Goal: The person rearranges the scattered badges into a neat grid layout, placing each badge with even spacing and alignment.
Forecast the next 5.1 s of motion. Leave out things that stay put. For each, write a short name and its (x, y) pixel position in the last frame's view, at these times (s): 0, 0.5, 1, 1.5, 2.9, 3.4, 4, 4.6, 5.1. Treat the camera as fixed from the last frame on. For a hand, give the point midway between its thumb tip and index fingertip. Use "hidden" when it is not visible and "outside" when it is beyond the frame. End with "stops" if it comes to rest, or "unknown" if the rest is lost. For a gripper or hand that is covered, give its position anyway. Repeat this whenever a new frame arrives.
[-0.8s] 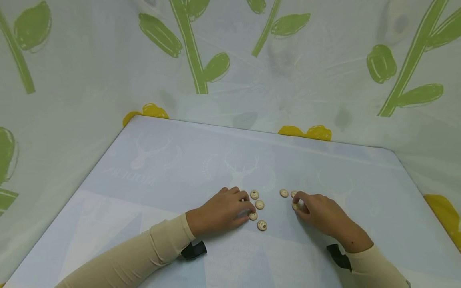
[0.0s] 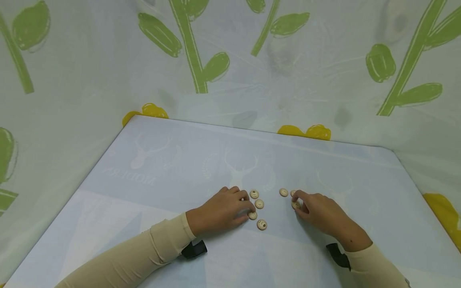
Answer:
round wooden badge: (262, 225) (262, 225) (262, 225) (262, 225) (261, 225) (261, 226) (263, 226) (268, 221) (273, 217)
right hand: (293, 209) (285, 213) (272, 218) (259, 223) (257, 228) (258, 229) (262, 229) (267, 224) (272, 219)

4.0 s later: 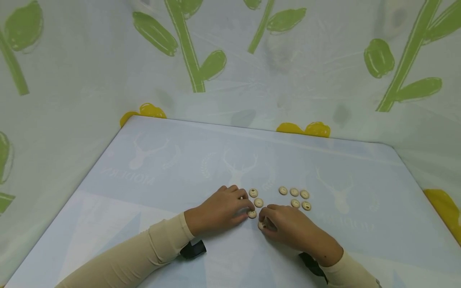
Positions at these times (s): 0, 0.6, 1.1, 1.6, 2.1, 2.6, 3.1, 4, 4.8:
round wooden badge: (262, 225) (267, 220) (272, 215) (276, 211) (279, 208) (281, 205) (283, 202) stops
right hand: (261, 228) (266, 223) (271, 218) (275, 214) (279, 211) (280, 208) (281, 207) stops

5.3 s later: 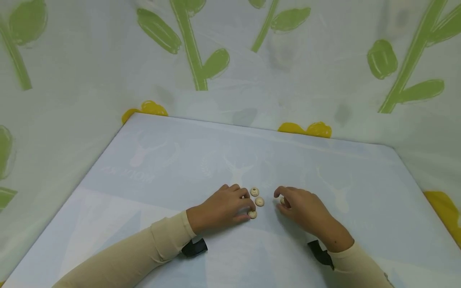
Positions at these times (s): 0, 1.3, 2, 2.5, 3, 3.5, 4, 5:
round wooden badge: (259, 202) (260, 201) (260, 205) (260, 205) (262, 206) (264, 207) (273, 210) (286, 213)
right hand: (275, 204) (258, 205) (258, 208) (258, 208) (261, 208) (263, 208) (272, 213) (283, 216)

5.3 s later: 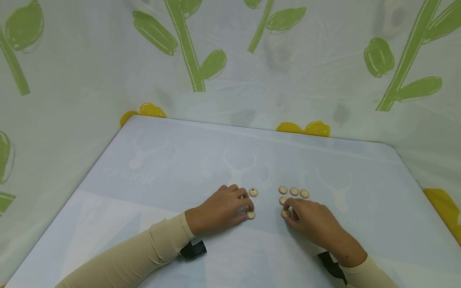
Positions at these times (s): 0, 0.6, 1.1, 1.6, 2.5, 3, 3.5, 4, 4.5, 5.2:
round wooden badge: (286, 214) (294, 214) (302, 214) (307, 215) (309, 217) hidden hidden hidden hidden hidden
right hand: (283, 216) (292, 218) (299, 217) (305, 218) (306, 220) (300, 214) (283, 207) (275, 203) (268, 201) (262, 200)

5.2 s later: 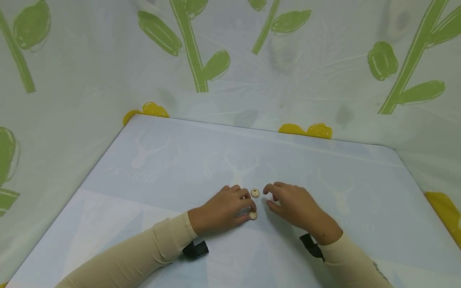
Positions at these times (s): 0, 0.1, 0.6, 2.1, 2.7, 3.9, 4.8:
round wooden badge: (255, 193) (255, 193) (255, 193) (255, 193) (261, 197) (283, 211) (298, 204)
right hand: (265, 201) (264, 201) (262, 198) (255, 196) (260, 199) (283, 215) (296, 208)

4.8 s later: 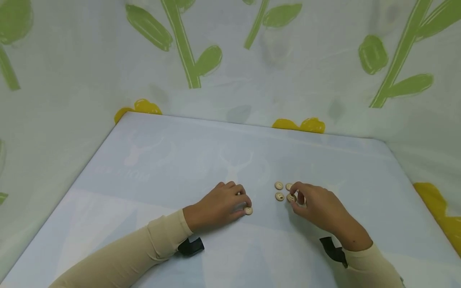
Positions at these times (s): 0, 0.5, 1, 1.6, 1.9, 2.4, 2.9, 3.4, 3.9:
round wooden badge: (291, 198) (294, 202) (292, 208) (292, 210) (292, 210) (292, 209) (292, 209) (292, 209) hidden
round wooden badge: (249, 210) (249, 210) (249, 210) (249, 210) (249, 211) (254, 209) (255, 209) (273, 209) hidden
left hand: (247, 212) (248, 212) (248, 212) (248, 212) (250, 212) (252, 211) (254, 212) (272, 210) unknown
right hand: (290, 202) (292, 206) (291, 211) stops

